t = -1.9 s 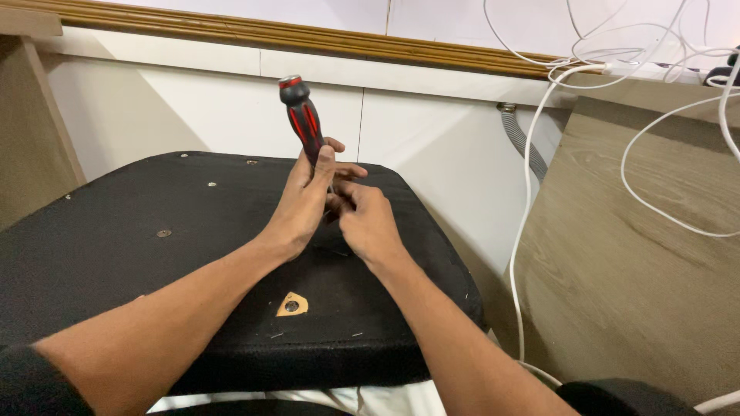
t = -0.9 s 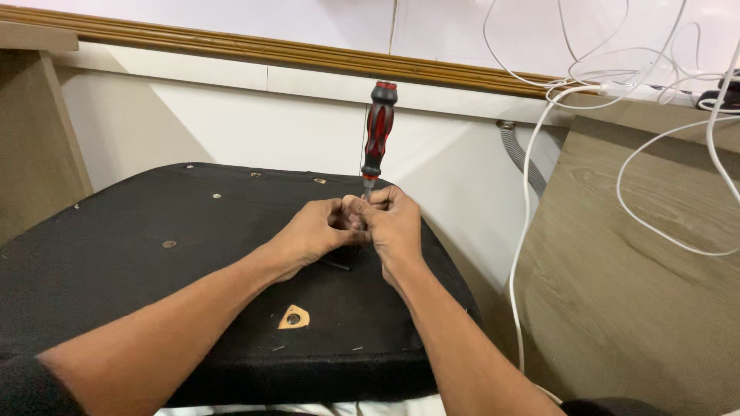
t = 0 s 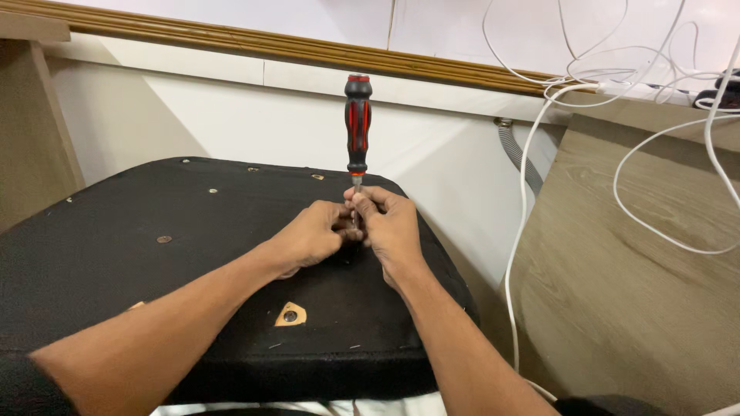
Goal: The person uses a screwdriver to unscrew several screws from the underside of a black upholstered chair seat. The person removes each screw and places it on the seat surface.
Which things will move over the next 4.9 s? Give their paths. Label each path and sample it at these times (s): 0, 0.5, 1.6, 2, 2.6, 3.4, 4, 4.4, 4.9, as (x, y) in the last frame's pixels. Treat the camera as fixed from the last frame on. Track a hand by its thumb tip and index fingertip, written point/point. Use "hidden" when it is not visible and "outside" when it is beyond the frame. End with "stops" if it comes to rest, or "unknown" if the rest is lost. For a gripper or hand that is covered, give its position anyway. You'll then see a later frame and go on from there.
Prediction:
red and black screwdriver: (357, 154) (373, 154) (378, 158) (374, 153) (379, 158) (368, 158) (375, 160) (365, 161) (376, 161)
right hand: (356, 196)/(347, 198) (364, 195)/(353, 195) (369, 192)/(355, 195) (365, 192)/(358, 192) (363, 190)/(362, 198) (361, 192)/(359, 198) (362, 193)/(368, 199) (359, 198)/(362, 199) (362, 197)/(366, 203)

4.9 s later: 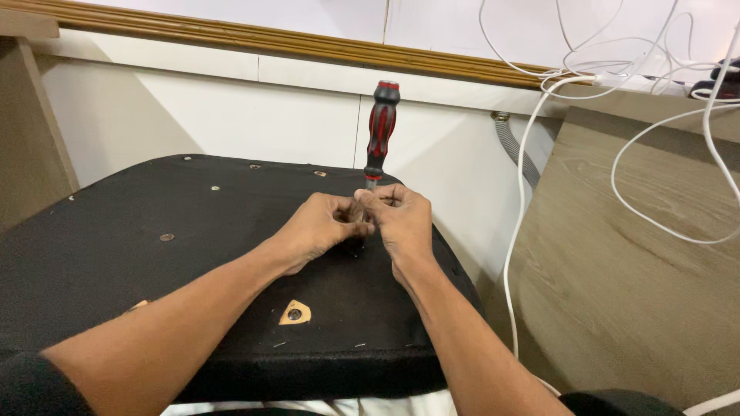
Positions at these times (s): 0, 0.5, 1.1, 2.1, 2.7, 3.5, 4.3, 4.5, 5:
right hand: (362, 193)/(366, 199) (360, 188)/(362, 200) (369, 168)/(352, 179) (374, 161)/(358, 166) (378, 155)/(353, 155) (352, 165)/(353, 168) (385, 157)/(353, 166) (380, 158)/(359, 165) (372, 161)/(366, 169)

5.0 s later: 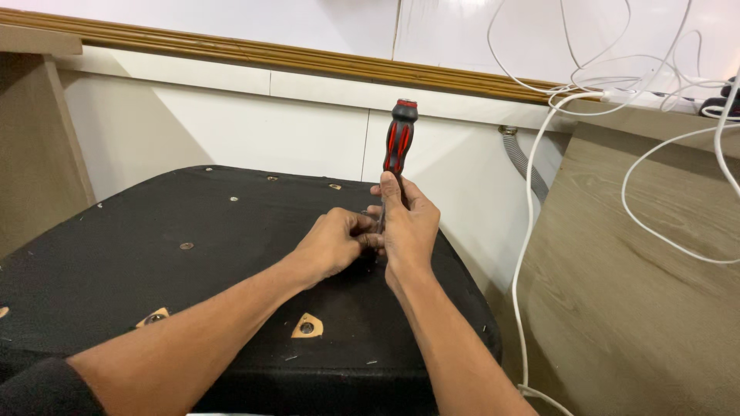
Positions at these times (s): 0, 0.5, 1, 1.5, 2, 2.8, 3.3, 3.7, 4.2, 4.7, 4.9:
red and black screwdriver: (393, 171) (385, 168) (382, 170) (385, 173) (394, 173) (391, 174) (398, 177) (396, 176) (417, 183) (418, 238) (429, 241)
black upholstered chair seat: (244, 260) (244, 260) (244, 260) (244, 260) (244, 260) (244, 260) (244, 260) (244, 260) (244, 260) (244, 260) (256, 269)
left hand: (379, 238)/(378, 247) (380, 240)/(381, 240) (380, 239)/(383, 249) (381, 240)/(382, 249) (381, 236)/(380, 238) (381, 238)/(382, 248) (384, 238)/(389, 245) (382, 239)/(390, 252) (364, 272)/(361, 271) (260, 219)/(255, 226) (173, 207)/(165, 217)
right hand: (385, 174)/(378, 182) (377, 179)/(376, 179) (382, 180)/(369, 182) (371, 180)/(383, 185) (379, 179)/(377, 184) (394, 176)/(374, 178) (381, 178)/(396, 180) (386, 181)/(383, 188) (406, 182)/(404, 188) (406, 240)/(425, 252) (414, 253)/(440, 257)

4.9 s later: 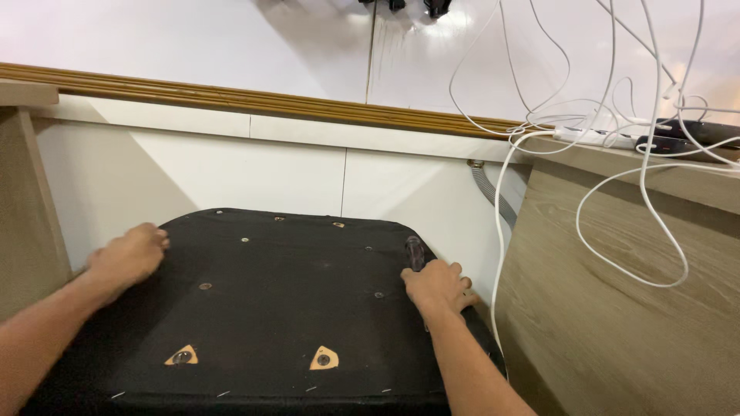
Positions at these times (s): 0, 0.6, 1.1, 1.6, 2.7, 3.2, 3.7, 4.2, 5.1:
red and black screwdriver: (417, 263) (460, 275) (341, 207) (330, 214) (332, 204) (324, 202) (302, 196) stops
black upholstered chair seat: (266, 300) (288, 301) (363, 312) stops
left hand: (164, 242)/(155, 252) (135, 246)/(139, 255) (254, 229)/(258, 226) (275, 224)/(270, 236) (280, 255)/(279, 264) (285, 255)/(283, 267) (300, 265)/(302, 261) (293, 268)/(291, 264) (297, 265)/(292, 265)
right hand: (404, 276)/(428, 279) (445, 281)/(464, 292) (324, 209)/(326, 210) (314, 220)/(305, 215) (312, 228)/(304, 227) (307, 226)/(300, 226) (294, 230)/(291, 227) (305, 201)/(288, 206) (305, 203)/(301, 199)

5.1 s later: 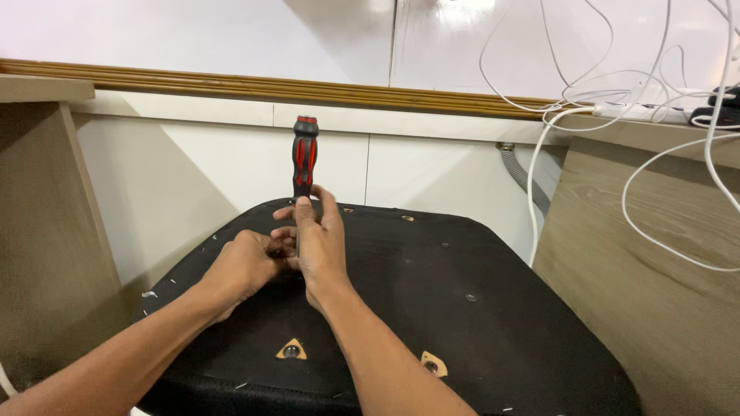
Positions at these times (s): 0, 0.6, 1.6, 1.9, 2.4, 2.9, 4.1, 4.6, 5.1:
right hand: (300, 199)/(299, 195) (297, 198)/(287, 198) (285, 226)/(286, 226) (294, 226)/(288, 223) (292, 232)/(290, 228) (281, 233)/(287, 230) (280, 232)/(283, 231) stops

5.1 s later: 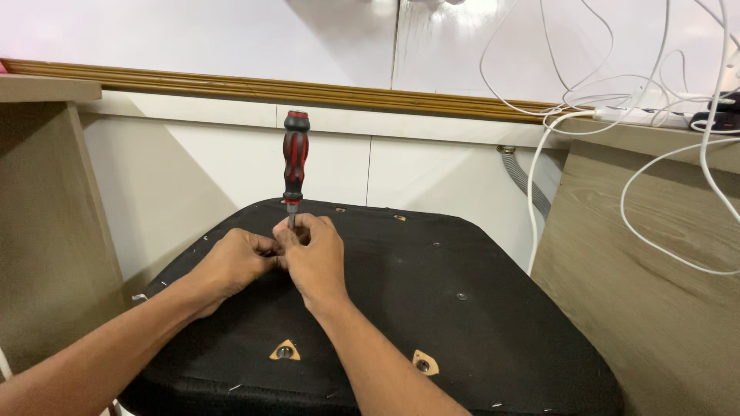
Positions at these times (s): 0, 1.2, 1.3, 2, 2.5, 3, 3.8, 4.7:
right hand: (279, 230)/(279, 229) (280, 231)/(284, 227) (284, 231)/(288, 226) (286, 229)/(284, 227) (288, 231)/(282, 225) (285, 226)/(287, 223) (289, 225)/(282, 227) (285, 224)/(292, 221)

